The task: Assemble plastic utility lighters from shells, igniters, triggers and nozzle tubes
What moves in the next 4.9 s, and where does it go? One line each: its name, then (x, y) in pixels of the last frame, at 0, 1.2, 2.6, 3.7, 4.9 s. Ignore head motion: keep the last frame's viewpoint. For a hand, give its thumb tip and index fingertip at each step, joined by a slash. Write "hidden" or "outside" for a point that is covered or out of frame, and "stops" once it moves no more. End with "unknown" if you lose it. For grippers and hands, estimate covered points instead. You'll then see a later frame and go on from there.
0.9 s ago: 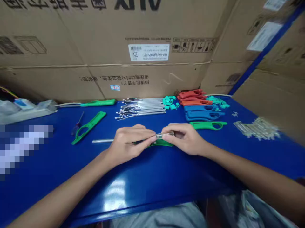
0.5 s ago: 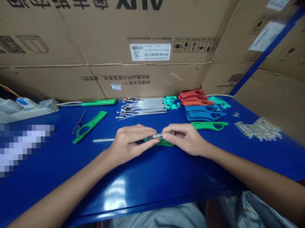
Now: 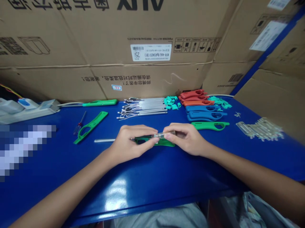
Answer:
left hand: (158, 140)/(160, 136) (158, 134)/(157, 127) (153, 133)/(156, 134) (154, 145)/(155, 143) (155, 147)/(156, 144)
right hand: (164, 136)/(162, 138) (167, 130)/(164, 132) (166, 132)/(161, 131) (164, 143)/(158, 141) (163, 142)/(161, 141)

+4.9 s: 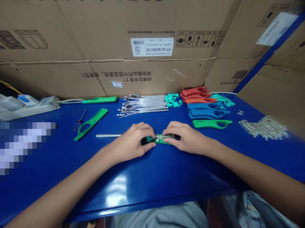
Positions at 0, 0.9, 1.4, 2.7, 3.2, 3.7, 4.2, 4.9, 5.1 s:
left hand: (155, 144)/(156, 142) (155, 137)/(154, 139) (152, 136)/(154, 139) (153, 140)/(153, 141) (154, 138)/(153, 141) (153, 139)/(155, 141) (155, 142)/(156, 141) (152, 140)/(153, 142) (153, 140)/(154, 142)

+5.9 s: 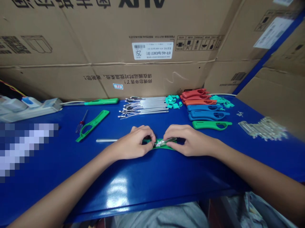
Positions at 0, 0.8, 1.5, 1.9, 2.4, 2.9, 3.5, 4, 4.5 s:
right hand: (168, 144)/(163, 144) (169, 148)/(167, 155) (167, 142)/(163, 142) (167, 142)/(163, 143) (168, 142)/(164, 142) (168, 142)/(164, 142) (167, 139)/(163, 140) (166, 139)/(162, 140) (167, 136)/(162, 138)

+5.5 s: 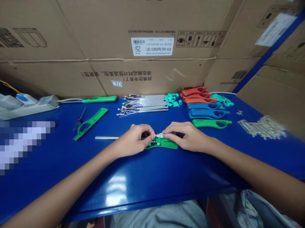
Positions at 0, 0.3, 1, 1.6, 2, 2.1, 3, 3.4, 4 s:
left hand: (154, 136)/(155, 139) (154, 137)/(155, 139) (155, 136)/(155, 139) (155, 136)/(155, 139) (154, 136)/(155, 139) (154, 137)/(155, 139) (156, 147)/(155, 144) stops
right hand: (165, 136)/(161, 137) (165, 136)/(161, 138) (165, 136)/(161, 137) (165, 137)/(161, 138) (165, 137)/(162, 138) (164, 137)/(161, 138) (166, 142)/(163, 142) stops

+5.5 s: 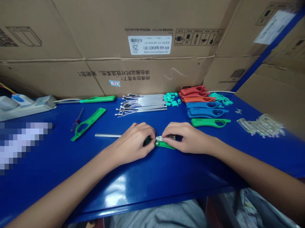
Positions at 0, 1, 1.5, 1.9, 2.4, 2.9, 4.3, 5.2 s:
green lighter shell half with teal trigger: (159, 144) (159, 144) (159, 143) (159, 143) (158, 141) (157, 140) (156, 136) (153, 134)
left hand: (154, 140)/(154, 143) (155, 141)/(155, 144) (152, 147)/(155, 144) (153, 146)/(155, 144) (152, 146)/(154, 140) (152, 146)/(151, 138) (141, 141)/(154, 135) (124, 137)/(122, 138)
right hand: (164, 140)/(162, 142) (163, 143)/(162, 144) (164, 144)/(164, 146) (163, 143)/(162, 144) (164, 143)/(161, 139) (165, 139)/(162, 139) (167, 140)/(164, 138) (167, 138)/(165, 136)

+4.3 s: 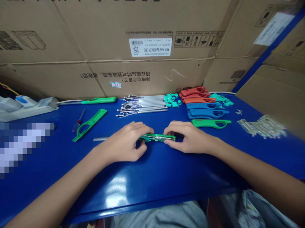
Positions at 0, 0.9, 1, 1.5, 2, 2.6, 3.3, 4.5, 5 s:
metal nozzle tube: (111, 139) (121, 135) (120, 135) (117, 133) (118, 131) (117, 132) (119, 137) stops
left hand: (141, 142)/(155, 136) (125, 138)/(123, 139) (127, 138)/(126, 136) (134, 136)/(130, 129) (134, 133)/(134, 132) (135, 132)/(133, 133) (135, 138)/(135, 142) (133, 136)/(134, 136) unknown
right hand: (167, 141)/(165, 139) (167, 139)/(166, 136) (167, 138)/(165, 136) (167, 138)/(165, 136) (166, 137)/(165, 135) (167, 136)/(165, 134) (166, 138)/(164, 138) (168, 130)/(163, 132) (170, 127)/(164, 128)

